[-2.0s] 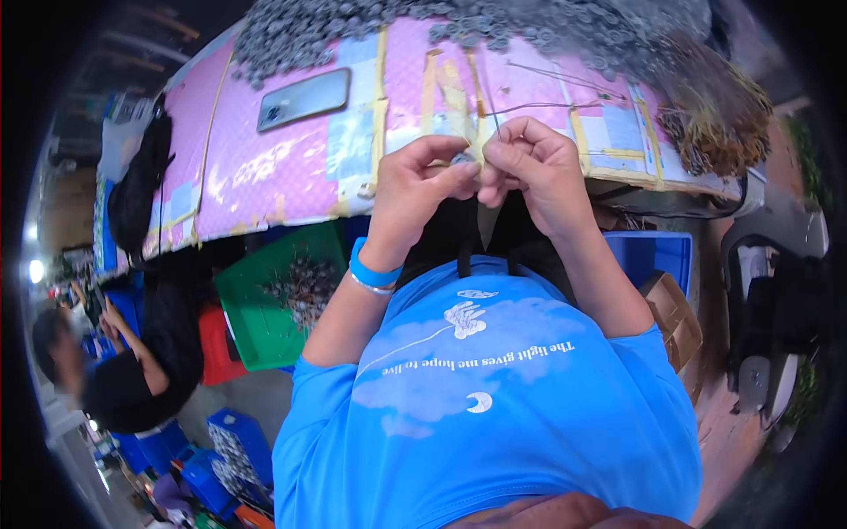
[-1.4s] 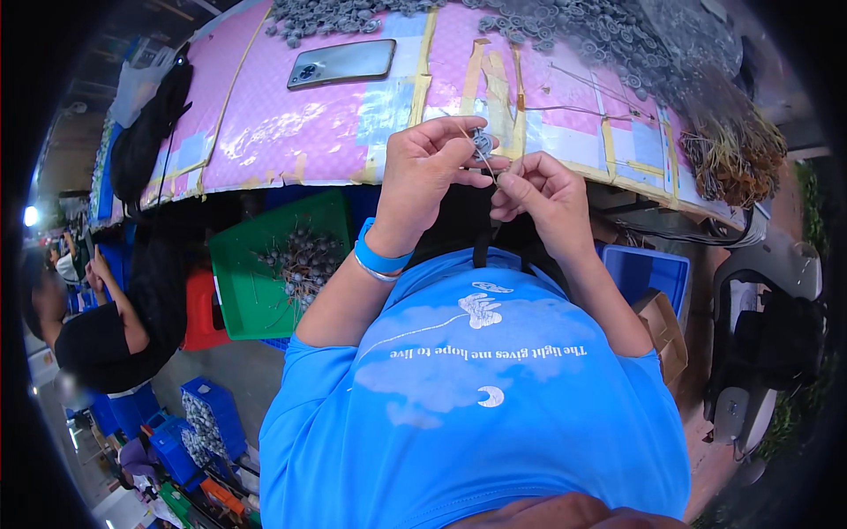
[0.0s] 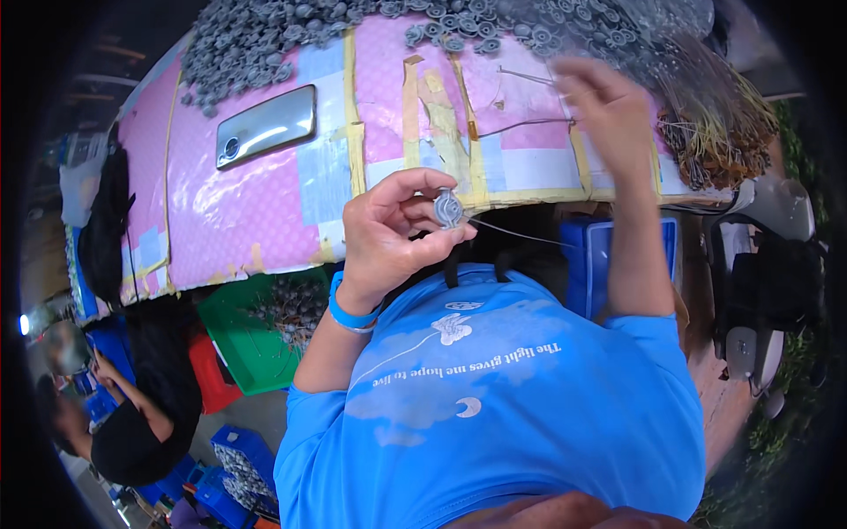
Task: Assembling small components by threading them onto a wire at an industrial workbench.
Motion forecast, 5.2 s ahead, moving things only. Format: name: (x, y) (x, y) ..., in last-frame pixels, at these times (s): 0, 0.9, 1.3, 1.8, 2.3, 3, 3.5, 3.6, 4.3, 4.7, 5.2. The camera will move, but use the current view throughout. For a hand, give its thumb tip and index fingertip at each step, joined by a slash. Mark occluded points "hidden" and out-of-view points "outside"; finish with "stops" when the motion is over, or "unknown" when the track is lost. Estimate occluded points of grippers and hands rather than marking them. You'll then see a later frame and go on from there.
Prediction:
gray grooved plastic disc: (449, 209) (459, 240) (461, 233) (460, 238) (472, 234) (476, 219) (441, 274) (437, 282) (312, 304) hidden hidden
thin bent metal wire: (479, 222) (493, 254) (490, 227) (488, 240) (487, 252) (507, 203) (455, 308) (448, 317) (337, 316) hidden hidden
gray domed plastic cap: hidden (606, 89) (511, 185) (471, 233) (482, 232) (480, 217) (443, 271) (439, 280) (314, 301) hidden hidden
thin bent metal wire: (527, 123) (527, 123) (527, 123) (527, 123) (527, 123) (527, 123) (527, 123) (527, 123) (527, 123) (537, 139) (549, 159)
left hand: (457, 232)/(450, 179) (471, 261)/(460, 210) (475, 253)/(455, 205) (461, 250)/(460, 219) (468, 249)/(476, 205) (478, 239)/(458, 196) (433, 287)/(422, 261) (427, 297)/(419, 270) (311, 322)/(298, 307) (231, 309)/(213, 296) (401, 48)/(423, 42)
right hand: (559, 87)/(553, 71) (612, 94)/(611, 80) (531, 200)/(524, 169) (483, 248)/(475, 227) (504, 225)/(470, 188) (497, 220)/(477, 179) (464, 280)/(445, 251) (458, 285)/(438, 260) (356, 272)/(344, 261) (487, 119)/(493, 113) (546, 147)/(539, 143)

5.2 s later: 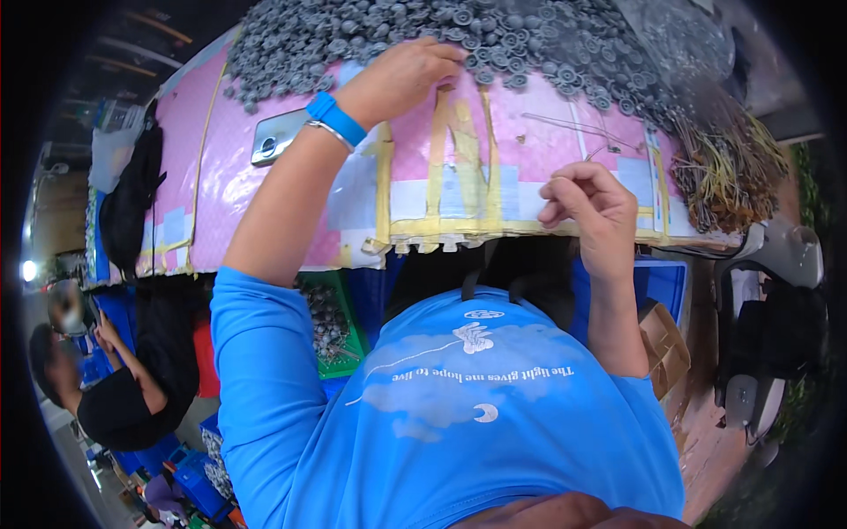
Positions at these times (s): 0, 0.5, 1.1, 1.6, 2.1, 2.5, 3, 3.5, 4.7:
gray grooved plastic disc: hidden hidden hidden (452, 238) (481, 274) (486, 262) (474, 224) (478, 237) (465, 260)
thin bent metal wire: (562, 191) (568, 210) (499, 255) (477, 263) (500, 299) (498, 286) (502, 254) (509, 256) hidden
left hand: (432, 74)/(453, 70) (429, 109)/(421, 98) (466, 240)/(467, 198) (437, 238)/(452, 206) (469, 269)/(487, 246) (473, 257)/(485, 234) (481, 245)/(476, 198) (481, 259)/(479, 213) (469, 280)/(459, 236)
right hand: (557, 180)/(551, 175) (555, 234)/(553, 231) (513, 264)/(507, 257) (486, 273)/(487, 266) (485, 247)/(469, 239) (495, 214)/(484, 217) (537, 155)/(532, 143) (628, 115)/(633, 106) (491, 276)/(483, 252)

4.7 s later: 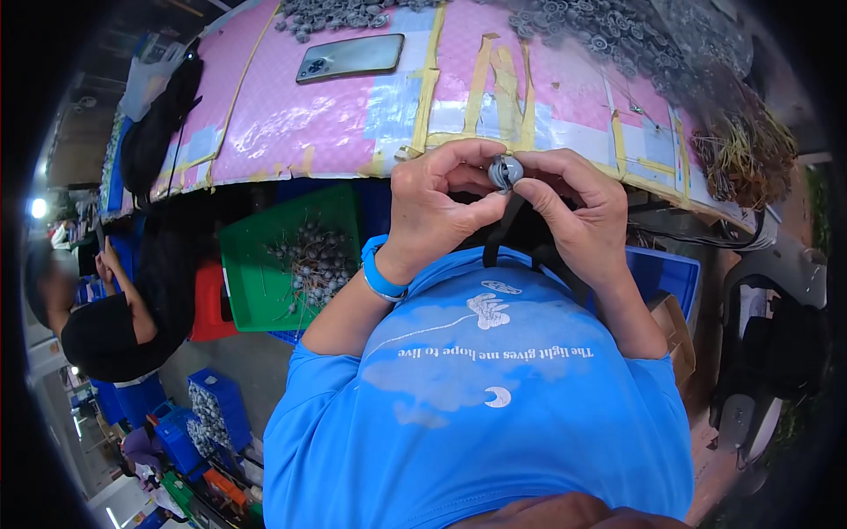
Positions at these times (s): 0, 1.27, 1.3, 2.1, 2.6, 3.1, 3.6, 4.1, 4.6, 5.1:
gray grooved plastic disc: (500, 173) hidden hidden (463, 192) hidden hidden hidden hidden hidden hidden
gray domed plastic cap: (511, 169) hidden hidden (466, 189) hidden hidden hidden hidden hidden hidden
gray grooved plastic disc: hidden hidden hidden hidden hidden hidden (485, 1) (543, 127) (517, 127) (529, 170)
thin bent metal wire: hidden hidden hidden hidden hidden hidden (600, 80) (567, 102) (527, 140) (525, 165)
left hand: (502, 195)/(497, 148) (528, 185)/(520, 131) (521, 185)/(514, 137) (451, 210)/(445, 182) (276, 267)/(265, 249) (473, 35)/(472, 19) (492, 6)/outside (555, 140)/(549, 113) (515, 133)/(514, 106) (520, 157)/(538, 143)
right hand: (525, 185)/(520, 162) (542, 157)/(534, 128) (538, 165)/(531, 134) (486, 179)/(470, 169) (614, 115)/(612, 102) (657, 121)/(657, 113) (609, 110)/(611, 96) (576, 130)/(579, 111) (530, 152)/(553, 120) (545, 145)/(532, 119)

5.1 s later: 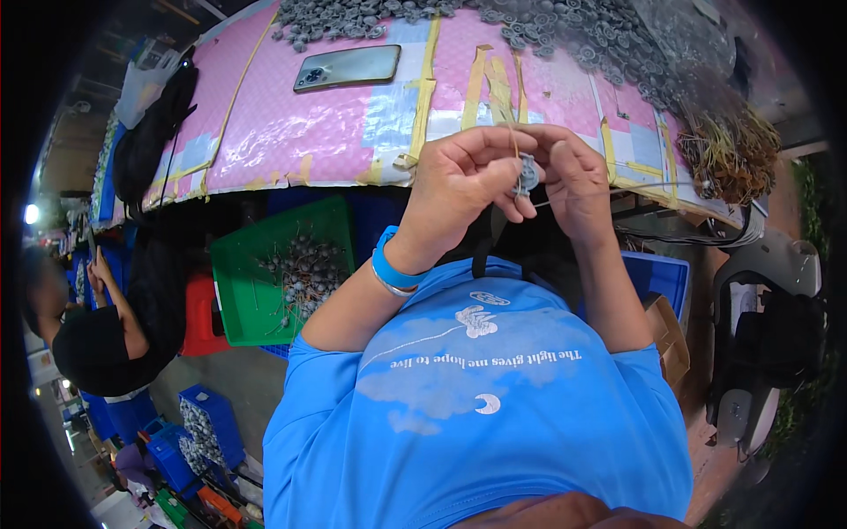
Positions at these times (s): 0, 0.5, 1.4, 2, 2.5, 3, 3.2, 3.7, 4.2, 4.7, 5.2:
gray grooved plastic disc: (525, 175) (538, 185) (528, 155) (514, 169) (516, 174) (527, 193) (515, 177) (498, 170) (493, 159) (521, 148) (492, 156)
thin bent metal wire: (521, 169) (545, 222) (538, 194) (540, 190) (544, 196) (557, 215) (541, 201) hidden hidden hidden (490, 223)
gray domed plastic cap: hidden hidden hidden hidden (634, 109) (625, 108) (609, 91) (508, 165) (500, 157) (524, 145) (496, 154)
left hand: (516, 162)/(532, 149) (529, 168)/(541, 163) (524, 154)/(529, 140) (517, 187)/(517, 146) (515, 192)/(520, 153) (530, 211)/(530, 173) (520, 195)/(514, 155) (500, 188)/(493, 147) (484, 176)/(494, 137) (520, 181)/(517, 125) (480, 175)/(471, 158)
right hand: (539, 150)/(525, 126) (561, 152)/(551, 148) (534, 131)/(525, 128) (624, 84)/(623, 74) (641, 112)/(639, 98) (628, 108)/(635, 111) (613, 106)/(616, 95) (521, 178)/(515, 155) (508, 163)/(498, 144) (536, 145)/(507, 126) (517, 141)/(507, 135)

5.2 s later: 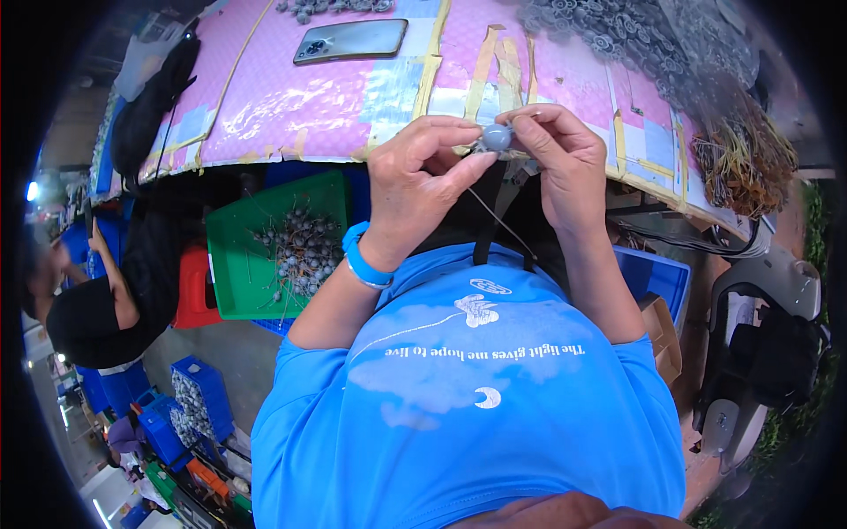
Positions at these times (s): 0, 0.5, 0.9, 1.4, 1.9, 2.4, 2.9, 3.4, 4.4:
gray grooved plastic disc: hidden hidden hidden outside (516, 127) (491, 130) (512, 184) (517, 179) (512, 154)
thin bent metal wire: (631, 97) hidden hidden hidden (526, 145) (506, 166) (511, 157) (519, 169) (513, 162)
left hand: (480, 158)/(471, 139) (259, 214)/(247, 197) (471, 18)/(469, 1) (497, 4)/outside (514, 132)/(520, 103) (481, 123)/(492, 106) (504, 165)/(520, 148) (506, 170)/(520, 153) (510, 170)/(514, 135)
right hand: (521, 124)/(511, 117) (639, 110)/(644, 105) (647, 111)/(649, 108) (644, 122)/(649, 120) (532, 154)/(539, 158) (497, 178)/(503, 164) (521, 148)/(500, 125) (532, 141)/(515, 143) (609, 58)/(602, 47)

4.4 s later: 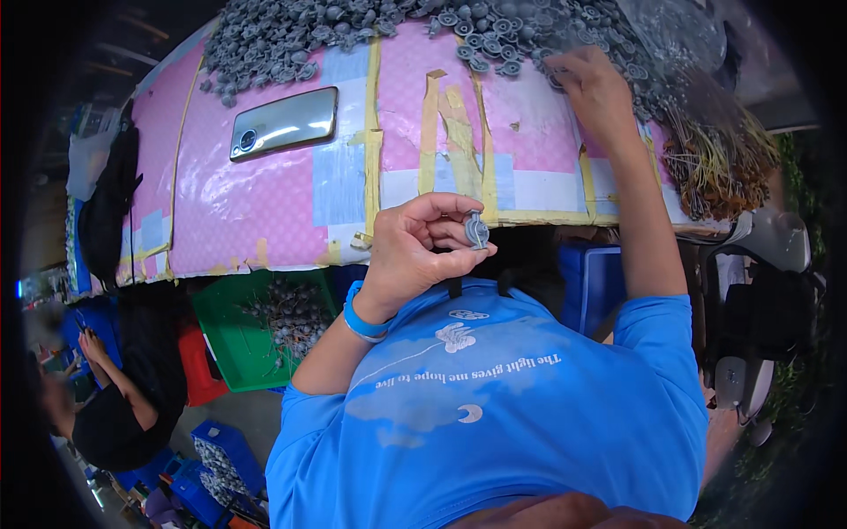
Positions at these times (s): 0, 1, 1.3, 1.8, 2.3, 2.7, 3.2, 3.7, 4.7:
gray grooved plastic disc: (476, 231) (461, 256) (465, 256) (465, 247) (463, 260) (461, 271) (459, 287) (365, 292) hidden
thin bent metal wire: (479, 243) (472, 269) hidden hidden hidden hidden (495, 282) hidden hidden
gray domed plastic cap: hidden (515, 160) (477, 259) (474, 245) (470, 258) (466, 269) (461, 284) (368, 290) hidden
left hand: (477, 252)/(476, 207) (472, 272)/(454, 229) (471, 274)/(459, 234) (460, 261)/(470, 228) (474, 270)/(496, 220) (486, 262)/(474, 214) (453, 305)/(441, 280) (358, 308)/(352, 289) (279, 290)/(267, 279)
right hand: (566, 75)/(557, 63) (533, 167)/(532, 143) (493, 270)/(487, 245) (485, 257)/(479, 230) (509, 253)/(480, 221) (505, 248)/(495, 208) (479, 295)/(467, 264) (391, 279)/(374, 265) (705, 136)/(718, 113)

